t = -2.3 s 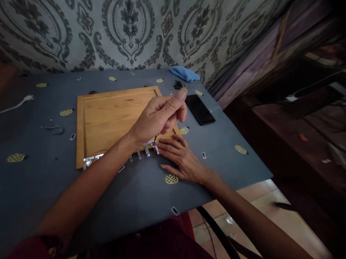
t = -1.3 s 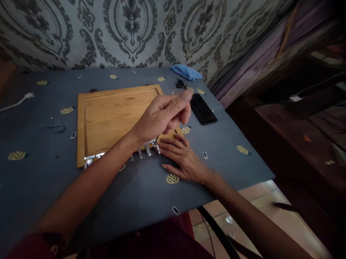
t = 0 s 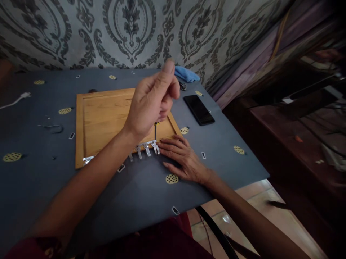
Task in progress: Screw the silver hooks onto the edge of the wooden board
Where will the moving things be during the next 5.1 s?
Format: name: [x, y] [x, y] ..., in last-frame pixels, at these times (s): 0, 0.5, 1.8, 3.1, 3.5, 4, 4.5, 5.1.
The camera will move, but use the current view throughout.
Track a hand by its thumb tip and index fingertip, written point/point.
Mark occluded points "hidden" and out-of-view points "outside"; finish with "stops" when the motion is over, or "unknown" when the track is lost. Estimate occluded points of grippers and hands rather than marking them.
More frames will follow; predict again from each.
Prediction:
yellow-handled screwdriver: [156, 127] [156, 137] hidden hidden [158, 131] [159, 137] [155, 124] [150, 108]
left hand: [187, 34]/[172, 99] [191, 66]/[177, 110] [206, 97]/[185, 124] [192, 82]/[178, 113] [182, 57]/[171, 102] [183, 78]/[171, 107] [200, 92]/[182, 116] [162, 46]/[150, 80]
right hand: [163, 163]/[153, 149] [164, 162]/[155, 150] [165, 162]/[157, 154] [167, 159]/[158, 152] [167, 158]/[159, 152] [167, 158]/[159, 151] [166, 158]/[159, 152] [175, 148]/[166, 143]

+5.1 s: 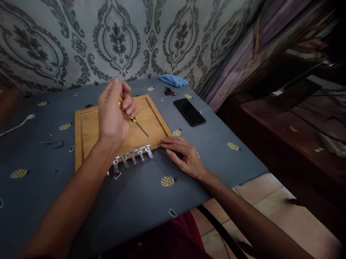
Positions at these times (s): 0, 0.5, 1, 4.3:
yellow-handled screwdriver: [131, 118] [110, 127] [112, 128] [113, 126]
left hand: [130, 72]/[129, 96] [101, 112]/[96, 115] [99, 120]/[102, 115] [54, 145]/[49, 149]
right hand: [166, 151]/[158, 148] [164, 152]/[156, 150] [163, 154]/[156, 151] [165, 123]/[162, 125]

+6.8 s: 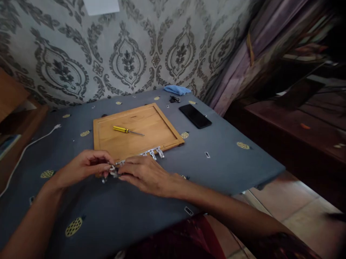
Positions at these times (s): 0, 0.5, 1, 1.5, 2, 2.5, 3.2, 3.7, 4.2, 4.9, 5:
silver metal hook: [114, 170] [170, 150] [168, 149] stops
left hand: [114, 168]/[113, 169] [157, 156]/[156, 152] [166, 158]/[163, 150] stops
right hand: [118, 177]/[116, 177] [172, 153]/[173, 160] [170, 153]/[170, 159] [169, 153]/[167, 160] [175, 150]/[169, 149] [174, 154]/[165, 151] stops

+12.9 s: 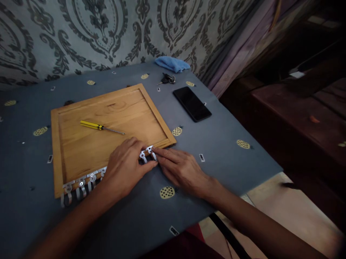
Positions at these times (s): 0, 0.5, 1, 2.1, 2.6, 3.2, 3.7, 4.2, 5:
left hand: [151, 159]/[147, 152] [151, 159]/[146, 154] [148, 166]/[144, 155] [152, 161]/[147, 153] [153, 161]/[149, 154] [153, 161]/[148, 153] [98, 152]/[100, 151] [21, 147]/[13, 142] [34, 142]/[25, 136]

